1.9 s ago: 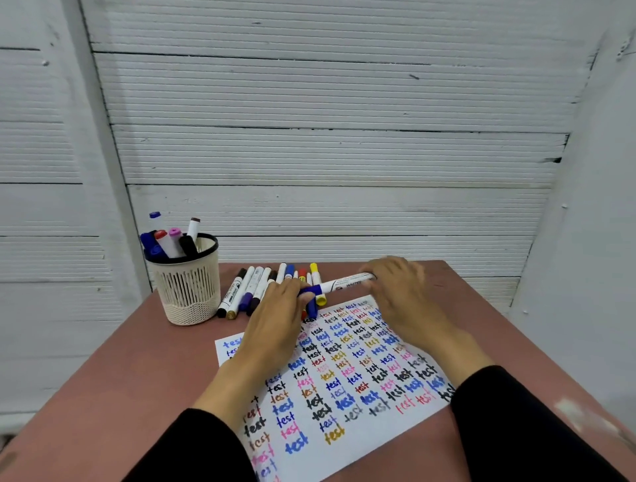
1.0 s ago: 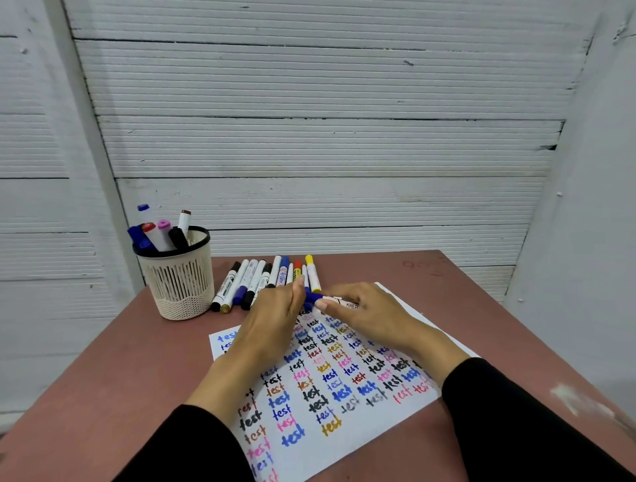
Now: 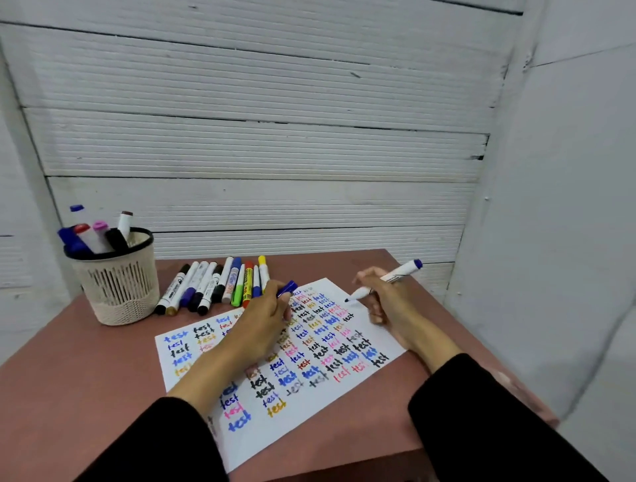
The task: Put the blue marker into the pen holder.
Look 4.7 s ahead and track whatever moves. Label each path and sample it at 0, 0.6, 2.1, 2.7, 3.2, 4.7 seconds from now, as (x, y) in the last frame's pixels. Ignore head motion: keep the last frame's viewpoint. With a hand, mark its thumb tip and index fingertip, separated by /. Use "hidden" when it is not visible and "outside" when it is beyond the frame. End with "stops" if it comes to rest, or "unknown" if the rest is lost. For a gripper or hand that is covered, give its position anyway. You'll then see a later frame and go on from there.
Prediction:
thick white marker with blue cap: (386, 280) (381, 286) (387, 279) (291, 254) (297, 270) (209, 231)
left hand: (289, 289)/(295, 297) (296, 295)/(287, 292) (290, 298)/(289, 292) (228, 275)/(233, 267) (260, 275)/(266, 282) (200, 217)/(201, 207)
right hand: (357, 274)/(359, 285) (345, 297)/(364, 305) (344, 278)/(368, 294) (278, 246)/(280, 253) (294, 256)/(300, 266) (250, 285)/(250, 294)

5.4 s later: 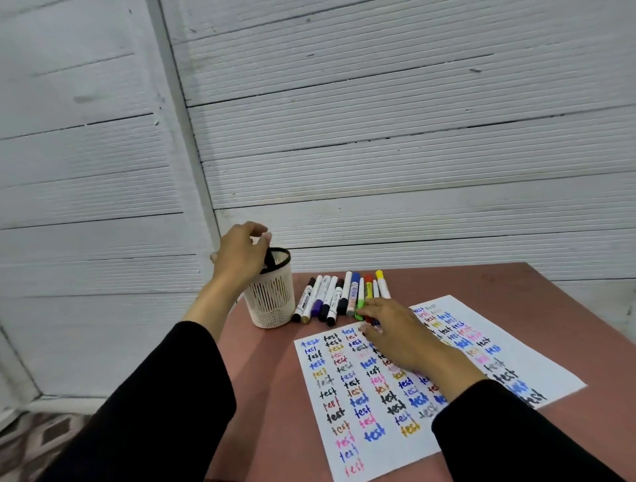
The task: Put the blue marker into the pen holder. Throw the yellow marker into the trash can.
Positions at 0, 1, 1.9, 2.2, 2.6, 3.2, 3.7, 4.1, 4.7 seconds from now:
white marker with yellow cap: (383, 285) (389, 285) (383, 275) (366, 294) (370, 301) (370, 301) (372, 295) (494, 280) (531, 305)
left hand: (269, 229)/(268, 229) (360, 300)/(349, 287) (360, 280)/(364, 287) (340, 270)/(344, 309) (341, 271)/(349, 300) (340, 269)/(347, 301) (351, 271)/(350, 307) (401, 301)/(392, 307) (421, 308)/(411, 315)
right hand: (360, 321)/(353, 302) (387, 295)/(386, 290) (418, 266)/(405, 256) (366, 298)/(362, 290) (362, 301)/(375, 312) (355, 297)/(368, 307) (369, 292)/(380, 301) (483, 259)/(480, 258) (487, 302)/(496, 312)

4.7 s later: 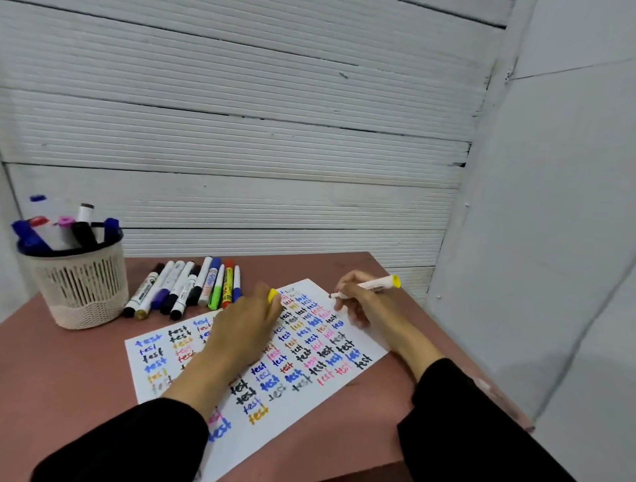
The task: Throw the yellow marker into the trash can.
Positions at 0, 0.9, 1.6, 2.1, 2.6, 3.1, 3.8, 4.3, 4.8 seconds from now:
white marker with yellow cap: (366, 287) (364, 290) (362, 288) (370, 286) (384, 282) (301, 244) (254, 260) (223, 264) (218, 257)
left hand: (278, 293)/(268, 301) (277, 290)/(269, 299) (276, 291)/(268, 302) (277, 291)/(268, 303) (279, 292)/(270, 302) (232, 255)/(235, 263) (216, 263)/(226, 251) (191, 240)/(196, 239) (186, 226)/(194, 229)
right hand: (335, 286)/(341, 294) (337, 300)/(352, 302) (344, 300)/(356, 301) (345, 296)/(359, 296) (349, 271)/(370, 290) (280, 226)/(273, 241) (258, 255)/(260, 260) (227, 274)/(225, 269) (226, 259)/(222, 273)

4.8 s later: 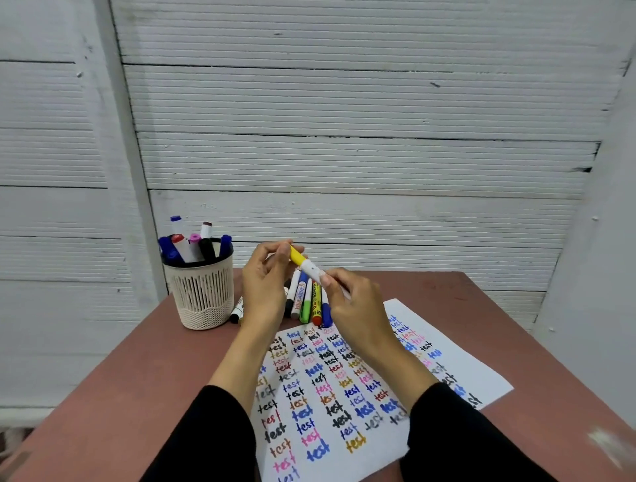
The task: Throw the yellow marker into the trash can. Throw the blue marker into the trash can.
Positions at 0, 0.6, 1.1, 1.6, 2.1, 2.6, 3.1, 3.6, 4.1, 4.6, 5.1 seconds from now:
white marker with yellow cap: (318, 274) (616, 314) outside outside outside hidden hidden hidden hidden hidden hidden
thin white marker with blue cap: (326, 307) (326, 307) (326, 307) (326, 307) (326, 307) (326, 307) (329, 299) (359, 286) (343, 284) (365, 287) (347, 296)
left hand: (287, 243)/(292, 245) (508, 303)/(506, 299) (627, 399)/(606, 402) (625, 398)/(599, 401) (562, 356)/(560, 359) (292, 295)/(286, 281) (298, 310)/(286, 292) (350, 277)/(353, 279) (341, 283)/(344, 283) (338, 284)/(335, 305) (323, 270)/(322, 301)
right hand: (321, 276)/(317, 289) (622, 274)/(591, 292) outside outside outside (384, 317)/(376, 321) (332, 309)/(336, 313) (379, 294)/(375, 300) (381, 268)/(372, 293) (397, 266)/(398, 280) (336, 297)/(350, 300)

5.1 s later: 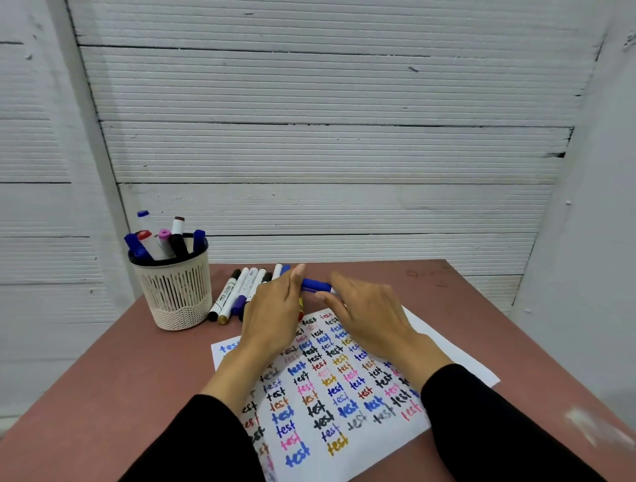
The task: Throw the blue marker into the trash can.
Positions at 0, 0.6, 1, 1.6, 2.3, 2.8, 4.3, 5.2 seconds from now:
thin white marker with blue cap: (328, 288) (395, 263) (420, 288) (413, 290) (429, 305) (433, 304) (451, 291) (391, 286)
left hand: (303, 263)/(302, 295) (293, 261)/(310, 277) (312, 280)/(326, 284) (329, 298)/(327, 298) (325, 295)/(329, 288) (329, 297)/(327, 289) (342, 302)/(342, 295) (330, 286)/(334, 284)
right hand: (316, 290)/(331, 293) (397, 262)/(384, 260) (390, 285)/(401, 293) (386, 280)/(386, 293) (404, 303)/(417, 312) (407, 297)/(423, 310) (426, 257)/(424, 289) (393, 281)/(384, 281)

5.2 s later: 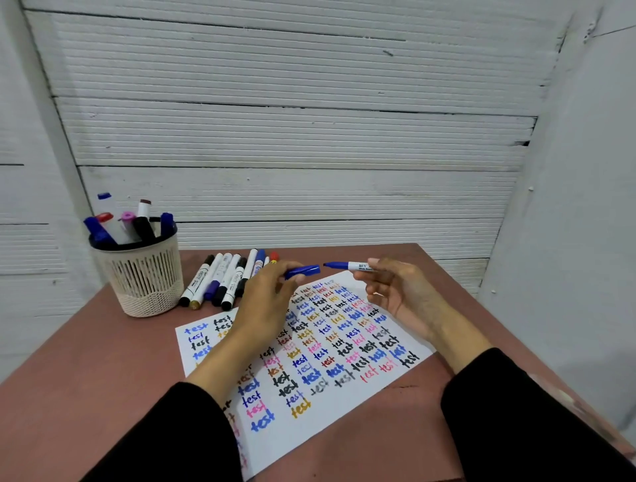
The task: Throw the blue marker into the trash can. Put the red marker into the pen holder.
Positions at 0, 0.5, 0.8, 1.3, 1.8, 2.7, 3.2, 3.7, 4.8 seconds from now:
thin white marker with blue cap: (362, 266) (329, 279) (326, 283) (330, 275) (632, 309) outside outside hidden hidden
red marker with yellow barrel: (273, 259) (273, 259) (273, 259) (273, 259) (273, 259) (273, 259) (273, 259) (273, 259) (285, 246)
left hand: (303, 269)/(307, 267) (307, 277)/(314, 275) (306, 283)/(313, 278) (288, 276)/(300, 267) (536, 299)/(535, 299) (555, 354)/(538, 377) (561, 353)/(551, 359) (292, 284)/(289, 290) (244, 271)/(243, 247)
right hand: (364, 263)/(357, 263) (346, 276)/(342, 274) (346, 274)/(341, 288) (356, 269)/(347, 270) outside/(629, 296) outside (597, 416)/(589, 416) (363, 308)/(356, 306) (299, 256)/(299, 256)

